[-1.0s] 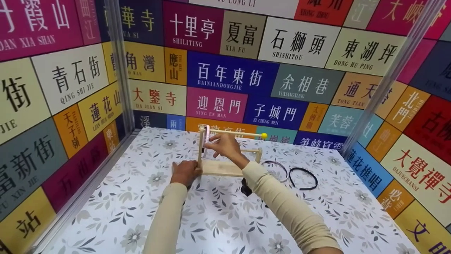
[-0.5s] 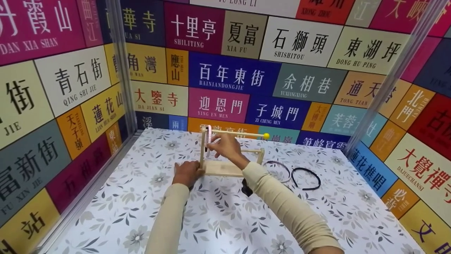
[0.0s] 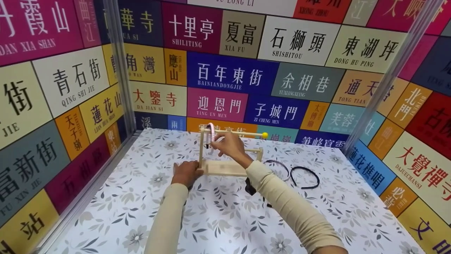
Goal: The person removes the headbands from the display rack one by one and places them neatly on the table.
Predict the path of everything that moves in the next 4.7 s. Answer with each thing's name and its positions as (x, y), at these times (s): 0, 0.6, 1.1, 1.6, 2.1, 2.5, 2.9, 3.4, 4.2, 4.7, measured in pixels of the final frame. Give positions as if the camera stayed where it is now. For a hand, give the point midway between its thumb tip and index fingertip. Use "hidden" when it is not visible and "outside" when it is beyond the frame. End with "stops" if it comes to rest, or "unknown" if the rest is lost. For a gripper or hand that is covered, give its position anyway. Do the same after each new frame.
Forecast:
pink headband: (211, 133) (223, 131) (235, 126) (247, 126) (256, 127) (265, 130) (275, 134) (289, 146) (310, 180) (319, 201)
right hand: (216, 140) (229, 137) (243, 134) (255, 133) (266, 135) (277, 137) (290, 141) (308, 154) (331, 186) (341, 206)

